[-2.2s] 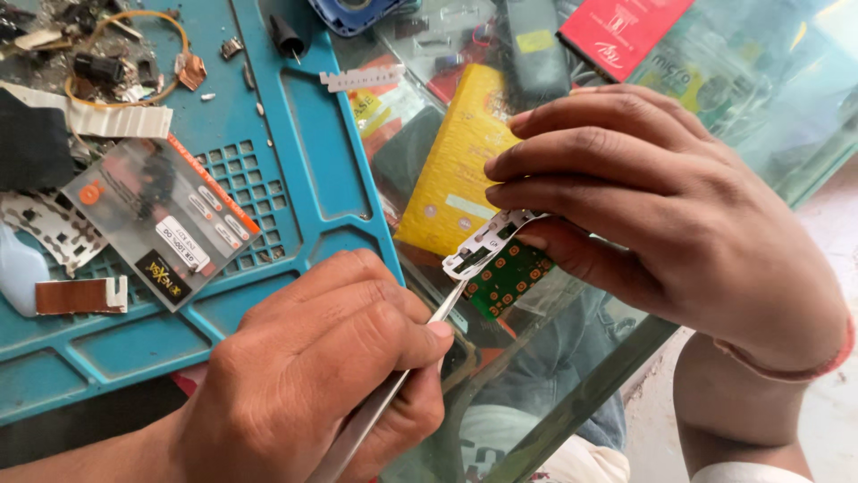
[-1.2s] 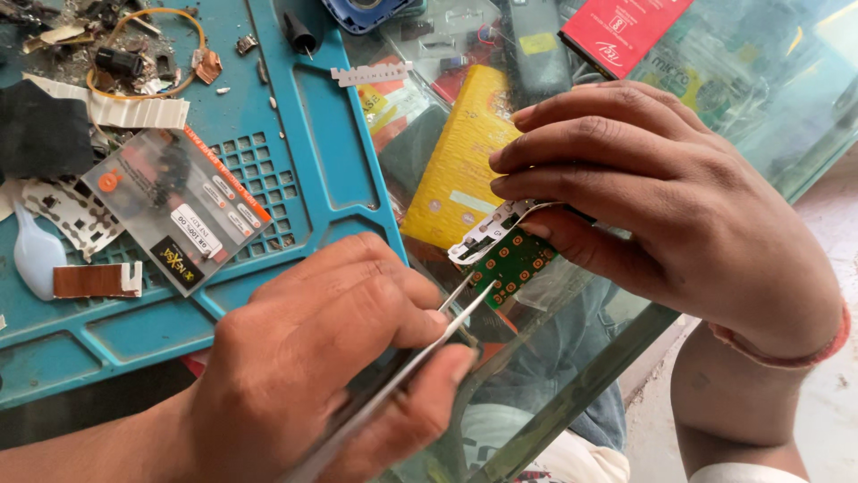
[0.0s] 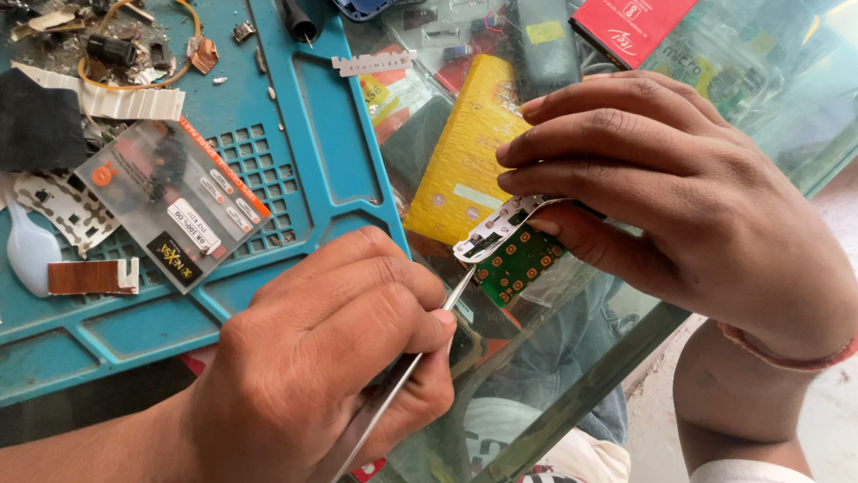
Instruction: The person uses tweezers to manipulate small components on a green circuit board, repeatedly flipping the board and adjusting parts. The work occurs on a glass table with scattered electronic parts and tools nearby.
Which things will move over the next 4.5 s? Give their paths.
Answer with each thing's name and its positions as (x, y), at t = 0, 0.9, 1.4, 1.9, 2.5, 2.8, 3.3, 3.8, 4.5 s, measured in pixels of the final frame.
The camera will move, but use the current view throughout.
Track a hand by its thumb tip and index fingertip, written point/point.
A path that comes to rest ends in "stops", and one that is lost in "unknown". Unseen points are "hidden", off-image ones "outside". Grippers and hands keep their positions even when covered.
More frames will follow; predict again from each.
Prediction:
left hand: (450, 342)/(429, 329) (438, 344)/(435, 327) (442, 344)/(437, 329) (440, 339)/(441, 322) (442, 347)/(432, 339) (435, 344)/(435, 327) (440, 343)/(437, 329) (437, 343)/(433, 328) (438, 340)/(440, 315)

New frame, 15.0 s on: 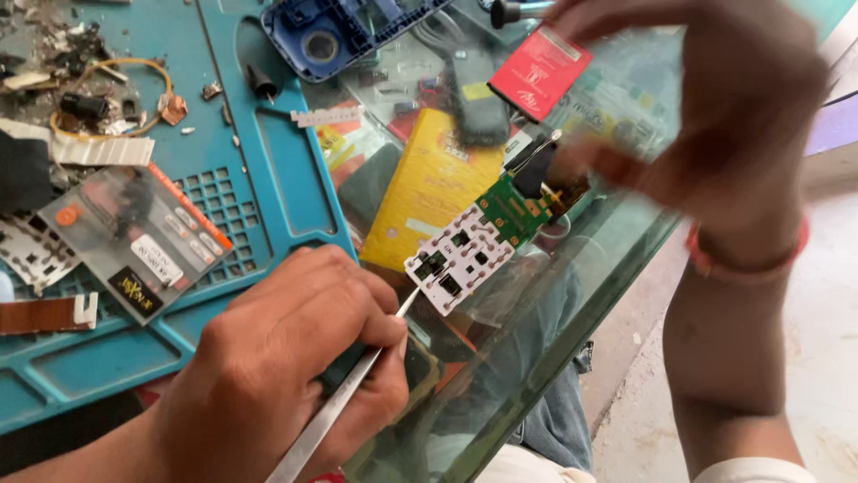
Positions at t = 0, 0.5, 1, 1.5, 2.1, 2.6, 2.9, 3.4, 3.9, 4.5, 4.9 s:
metal tweezers: (349, 386) (331, 399) (327, 403) (325, 390) (330, 386) stops
green circuit board with white keypad film: (491, 229) (473, 253) (465, 248) (445, 279) (445, 281) stops
left hand: (394, 349)/(381, 331) (392, 347)/(377, 329) (386, 349)/(371, 331) (380, 336)/(364, 322) (386, 335)/(366, 326) (390, 340)/(367, 328) (381, 332)/(362, 326) (383, 335)/(367, 322) (386, 338)/(369, 326) (386, 337)/(370, 326) (393, 345)/(371, 333)
right hand: (557, 151)/(592, 32) (451, 316)/(412, 233) (477, 303)/(422, 275) (458, 317)/(442, 260) (461, 320)/(447, 266) stops

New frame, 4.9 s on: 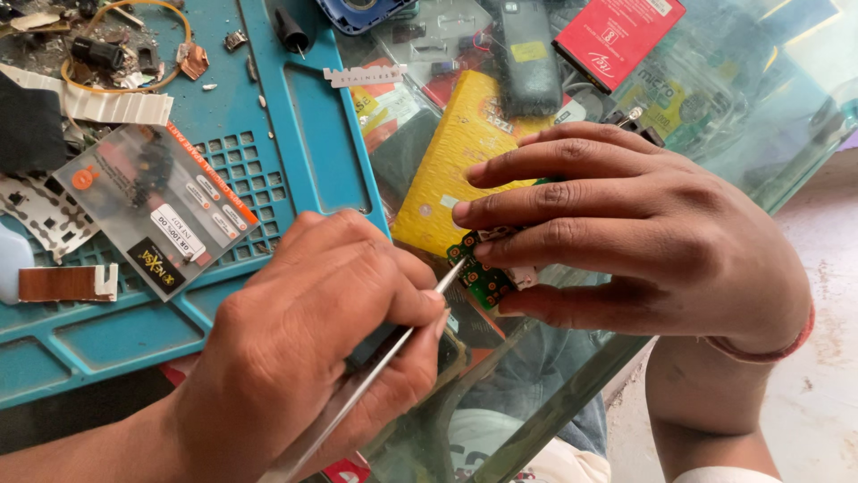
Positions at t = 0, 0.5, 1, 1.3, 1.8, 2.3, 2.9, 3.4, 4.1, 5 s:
metal tweezers: (377, 368) (392, 380) (389, 377) (399, 383) (389, 376) (402, 383) (405, 381) (400, 377) (393, 375) (401, 384)
left hand: (436, 329)/(421, 319) (439, 347)/(428, 328) (454, 353)/(431, 332) (450, 360)/(434, 340) (452, 351)/(433, 333) (450, 359)/(437, 344) (457, 354)/(441, 340) (452, 350)/(440, 334) (447, 363)/(438, 344) (442, 345)/(430, 338)
right hand: (511, 309)/(498, 248) (513, 309)/(502, 246) (510, 309)/(507, 250) (513, 310)/(513, 254) stops

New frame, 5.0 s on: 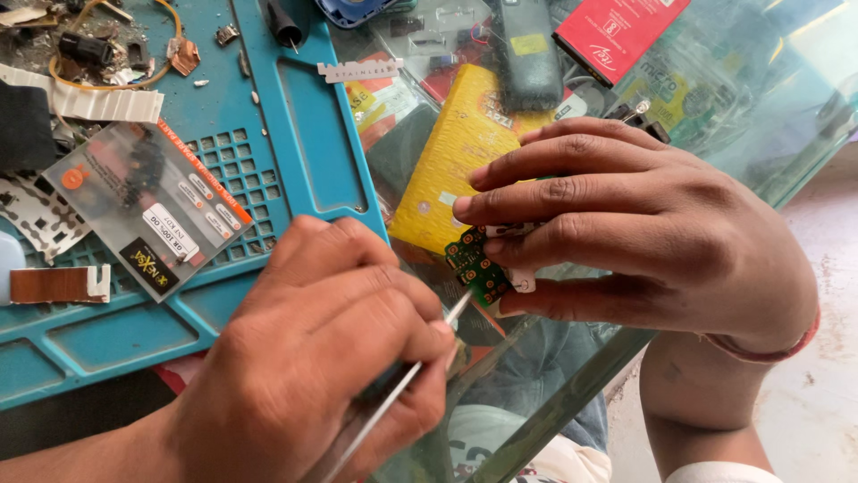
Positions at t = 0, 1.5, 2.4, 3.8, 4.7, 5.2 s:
metal tweezers: (395, 390) (400, 384) (391, 384) (385, 376) (375, 372) (390, 379)
left hand: (438, 349)/(426, 344) (446, 363)/(432, 343) (445, 361)/(432, 341) (440, 334)/(416, 323) stops

